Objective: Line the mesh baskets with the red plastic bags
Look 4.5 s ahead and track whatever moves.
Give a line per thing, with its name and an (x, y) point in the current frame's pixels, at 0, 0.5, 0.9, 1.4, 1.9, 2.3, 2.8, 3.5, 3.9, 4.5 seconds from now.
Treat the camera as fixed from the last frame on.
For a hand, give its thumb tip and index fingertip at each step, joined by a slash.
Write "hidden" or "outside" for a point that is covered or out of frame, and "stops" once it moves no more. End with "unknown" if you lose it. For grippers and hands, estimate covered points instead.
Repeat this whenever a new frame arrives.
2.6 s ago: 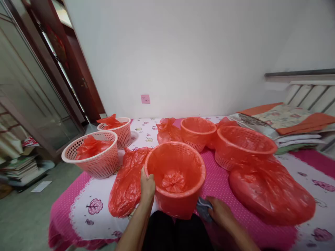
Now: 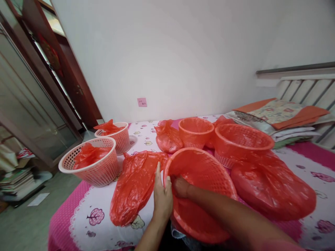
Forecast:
mesh basket lined with red bag: (200, 194) (201, 193) (198, 189) (187, 180) (188, 172) (210, 154) stops
left hand: (168, 176)/(160, 164) (169, 181)/(163, 167) (167, 178)/(162, 165) (160, 167)/(157, 158) unknown

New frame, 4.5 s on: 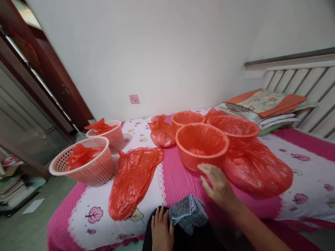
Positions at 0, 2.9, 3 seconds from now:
left hand: (166, 222)/(168, 210) (175, 226)/(183, 219) (176, 220)/(181, 213)
right hand: (203, 176)/(196, 166) (183, 217)/(180, 202) (184, 217)/(180, 202)

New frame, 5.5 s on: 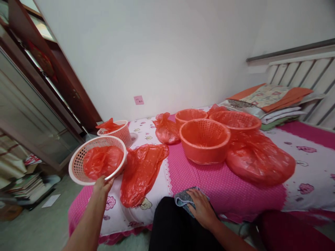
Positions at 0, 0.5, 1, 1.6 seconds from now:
pale pink mesh basket: (98, 161) (113, 169) (133, 181) (168, 163)
knotted red plastic bag: (103, 162) (118, 168) (140, 177) (172, 165)

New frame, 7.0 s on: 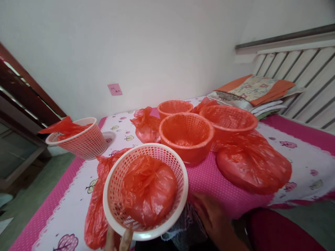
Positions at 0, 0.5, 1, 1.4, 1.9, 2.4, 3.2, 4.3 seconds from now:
pale pink mesh basket: hidden hidden hidden (168, 214) (180, 226) (162, 208) (160, 213) (160, 213)
knotted red plastic bag: hidden hidden hidden (157, 205) (165, 211) (164, 205) (169, 201) (161, 205)
right hand: (198, 203)/(190, 194) (193, 189)/(190, 170) (169, 205)/(163, 184) (176, 211)/(174, 177) (174, 201)/(156, 187) (188, 186)/(187, 170) (180, 190)/(182, 163) (178, 193)/(179, 184)

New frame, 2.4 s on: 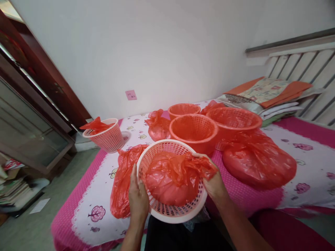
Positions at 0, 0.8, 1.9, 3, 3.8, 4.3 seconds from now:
knotted red plastic bag: (174, 178) (177, 178) (171, 179) (175, 181) (172, 177) (168, 174)
left hand: (141, 178)/(134, 164) (170, 180)/(170, 158) unknown
right hand: (192, 166)/(192, 156) (186, 170)/(188, 151) (184, 172)/(186, 166) (183, 179)/(179, 165) (181, 180)/(174, 170) (188, 168)/(185, 160)

